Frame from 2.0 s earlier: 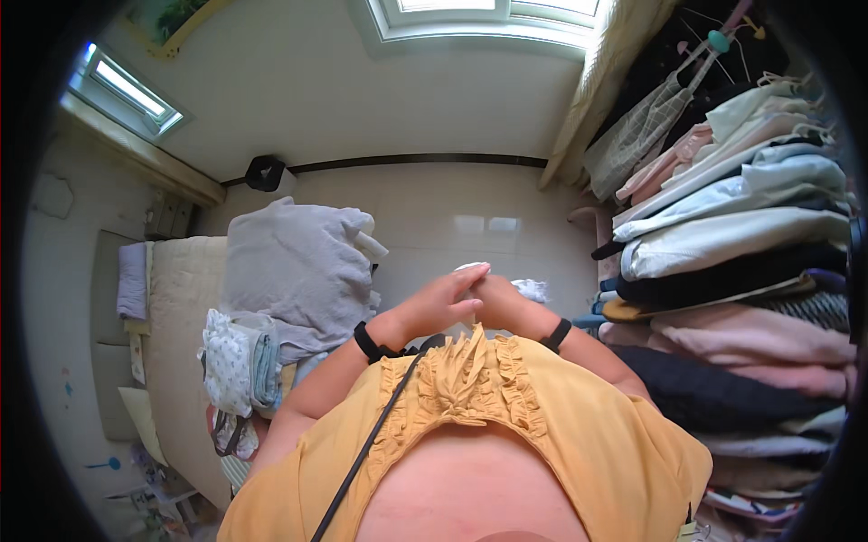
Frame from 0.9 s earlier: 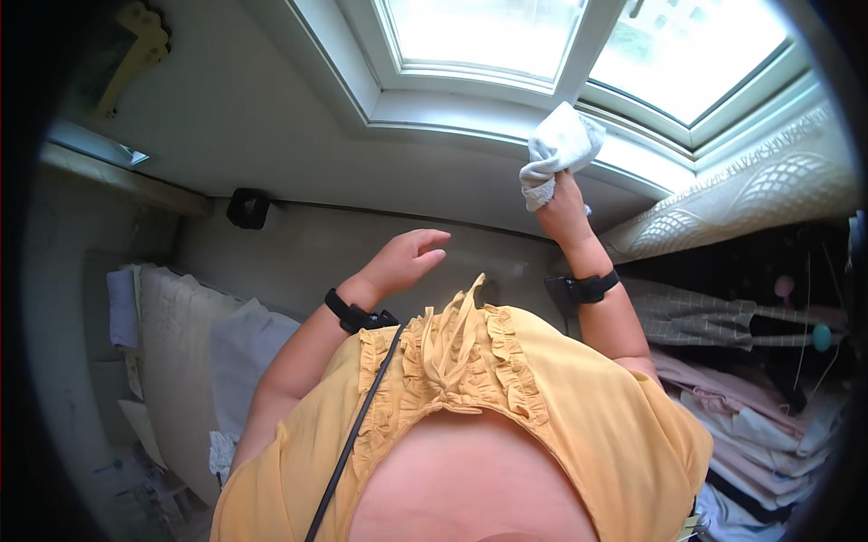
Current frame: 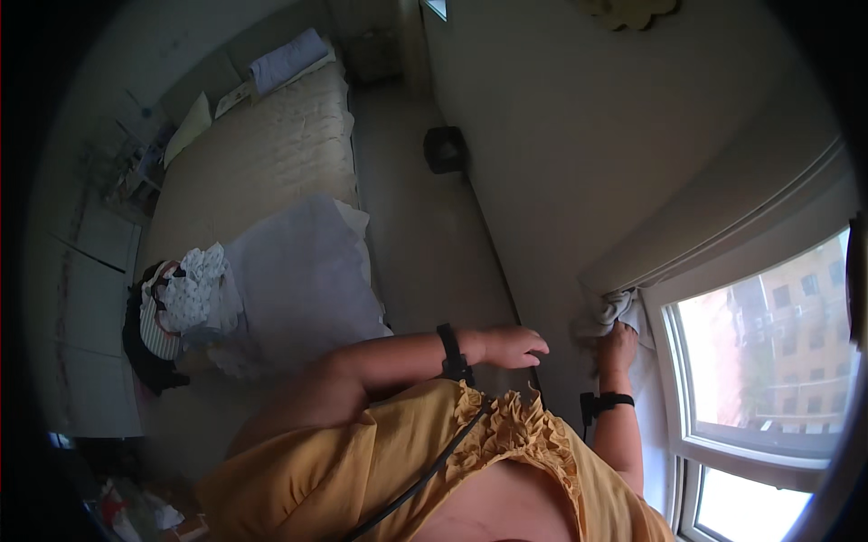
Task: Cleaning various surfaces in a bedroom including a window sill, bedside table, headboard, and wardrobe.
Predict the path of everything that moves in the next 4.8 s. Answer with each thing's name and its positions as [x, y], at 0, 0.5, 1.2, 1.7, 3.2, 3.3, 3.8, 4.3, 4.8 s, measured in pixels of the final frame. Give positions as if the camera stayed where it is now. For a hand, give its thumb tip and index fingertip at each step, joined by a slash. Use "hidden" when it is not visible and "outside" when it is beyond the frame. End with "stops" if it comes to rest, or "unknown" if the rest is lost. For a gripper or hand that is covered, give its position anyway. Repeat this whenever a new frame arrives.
white cleaning cloth: [613, 317] [483, 230] [359, 145] [329, 96] [339, 43] [339, 42] [350, 43] [357, 53] [344, 48]
left hand: [532, 363]/[543, 351] [454, 222]/[463, 227] [379, 131]/[378, 130] [311, 107]/[323, 101] [337, 40]/[343, 42] [336, 40]/[343, 40] [343, 43]/[343, 52] [350, 59]/[345, 59] [349, 55]/[344, 53]
right hand: [602, 332]/[609, 326] [485, 231]/[482, 214] [382, 132]/[373, 141] [346, 82]/[342, 82] [338, 41]/[343, 40] [337, 42]/[340, 41] [351, 44]/[350, 42] [354, 59]/[350, 55] [343, 51]/[341, 48]

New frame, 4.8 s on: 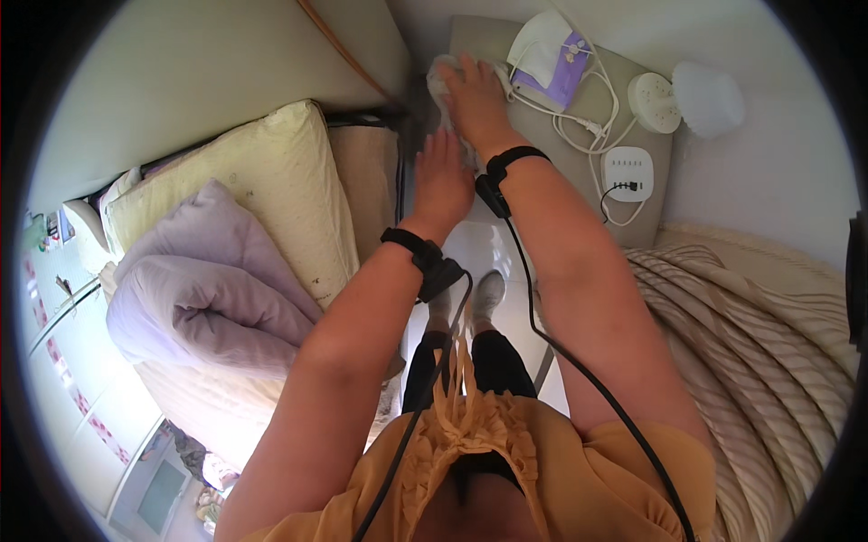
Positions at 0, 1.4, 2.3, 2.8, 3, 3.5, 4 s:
white cleaning cloth: [454, 84] [542, 185] [523, 154] [609, 219] [636, 208] [536, 217] [565, 198]
white power strip: [627, 173] [627, 173] [627, 173] [627, 173] [627, 173] [519, 157] [522, 158]
left hand: [463, 172]/[447, 135] [482, 155]/[468, 121] [479, 159]/[464, 122] [483, 173]/[466, 131] [487, 169]/[472, 130] [504, 184]/[474, 140] [502, 192]/[475, 139]
right hand: [445, 102]/[440, 74] [525, 201]/[533, 173] [518, 176]/[513, 155] [628, 217]/[644, 199] [645, 195]/[657, 182] [553, 203]/[559, 181] [565, 218]/[558, 201]

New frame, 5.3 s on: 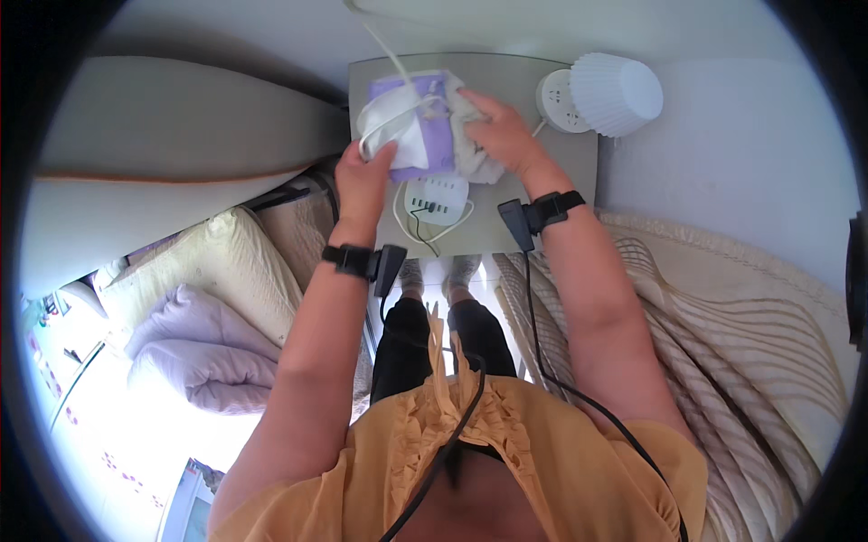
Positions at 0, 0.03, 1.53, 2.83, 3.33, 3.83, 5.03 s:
white cleaning cloth: [472, 135] [471, 135] [460, 120] [546, 209] [555, 199] [552, 167] [573, 109]
purple tissue pack: [411, 126] [407, 129] [403, 181] [398, 124] stops
white table lamp with pleated shade: [605, 96] [605, 96] [605, 96] [605, 96] [601, 97] [543, 56] [548, 65]
left hand: [397, 143]/[390, 137] [390, 147]/[387, 141] [395, 195]/[374, 184] [524, 130]/[494, 97] [548, 78]/[557, 84] [468, 77]/[484, 75] [487, 63]/[494, 79]
right hand: [471, 127]/[464, 97] [467, 131]/[457, 99] [465, 135]/[446, 124] [562, 217]/[569, 193] [572, 205]/[582, 184] [558, 166]/[556, 142] [580, 96]/[581, 83]

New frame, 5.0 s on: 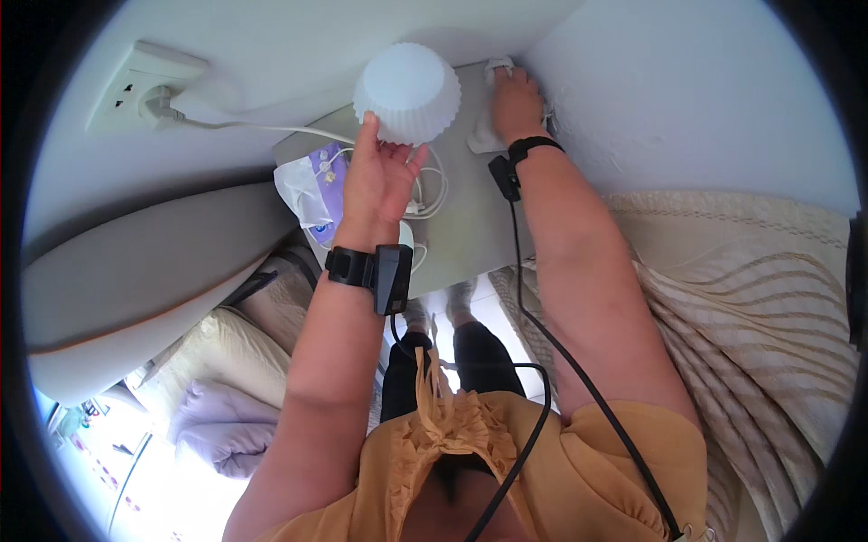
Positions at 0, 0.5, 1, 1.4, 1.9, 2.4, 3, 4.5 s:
white cleaning cloth: [499, 106] [504, 226] [486, 251] [507, 248] [326, 345] [168, 464] [143, 477] [233, 524]
white table lamp with pleated shade: [407, 93] [466, 85] [501, 70] stops
left hand: [368, 111]/[393, 116] [427, 96]/[449, 84] [468, 77]/[484, 80] [414, 281]/[432, 279] [306, 381]/[285, 337] [159, 468]/[168, 455] [126, 490]/[127, 479] [203, 455]/[179, 424]
right hand: [500, 90]/[498, 76] [501, 223]/[499, 199] [494, 225]/[494, 203] [495, 232]/[495, 215] [310, 349]/[308, 307] [101, 451]/[106, 412] [91, 437]/[99, 404] [186, 532]/[175, 498]

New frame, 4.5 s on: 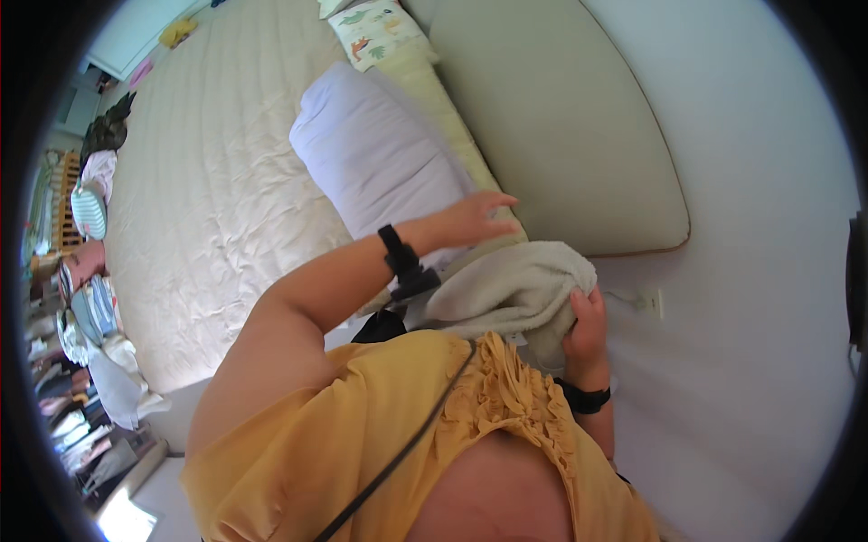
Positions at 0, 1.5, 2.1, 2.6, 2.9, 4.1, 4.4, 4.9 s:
white cleaning cloth: [513, 291] [628, 183] [597, 131] [565, 61] [518, 10] outside [451, 45] [540, 204]
left hand: [499, 233]/[501, 198] [653, 206]/[669, 178] [634, 180]/[642, 151] [594, 42]/[589, 16] outside outside [469, 34]/[456, 31] [569, 210]/[563, 195]
right hand: [572, 292]/[558, 264] [666, 216]/[676, 201] [665, 219]/[679, 203] [627, 196]/[652, 160] [621, 200]/[645, 164] [619, 177]/[638, 151] [616, 168]/[635, 139] [619, 149]/[634, 115]

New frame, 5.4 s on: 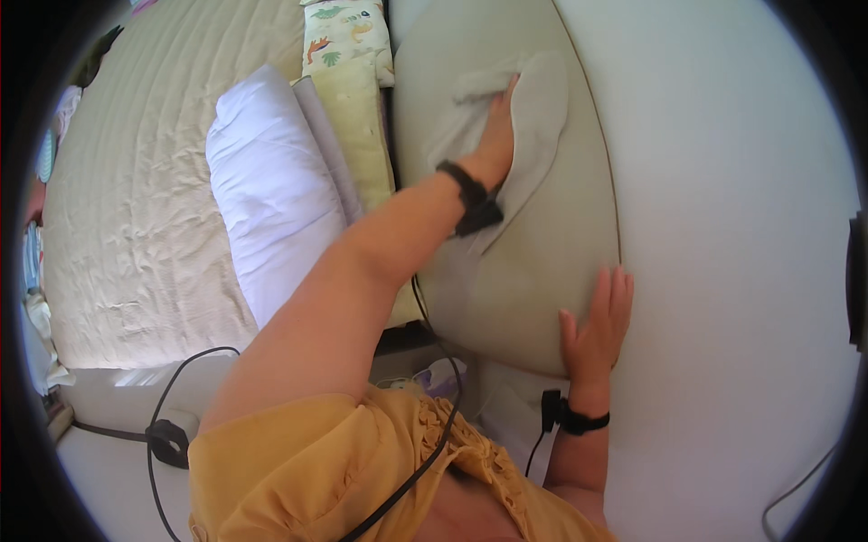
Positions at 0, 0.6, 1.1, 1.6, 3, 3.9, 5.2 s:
white cleaning cloth: [509, 135] [402, 110] [413, 260] [460, 317] [541, 216] [540, 292] [576, 358]
left hand: [527, 110]/[523, 78] [405, 89]/[400, 79] [411, 242]/[403, 235] [484, 294]/[476, 271] [574, 263]/[591, 230] [508, 332]/[527, 335] [571, 373]/[601, 362]
right hand: [559, 306]/[601, 269] [562, 317]/[599, 283] [563, 299]/[596, 265] [571, 278]/[594, 253] [572, 299]/[609, 272] [497, 428]/[525, 416] [548, 359]/[572, 357]

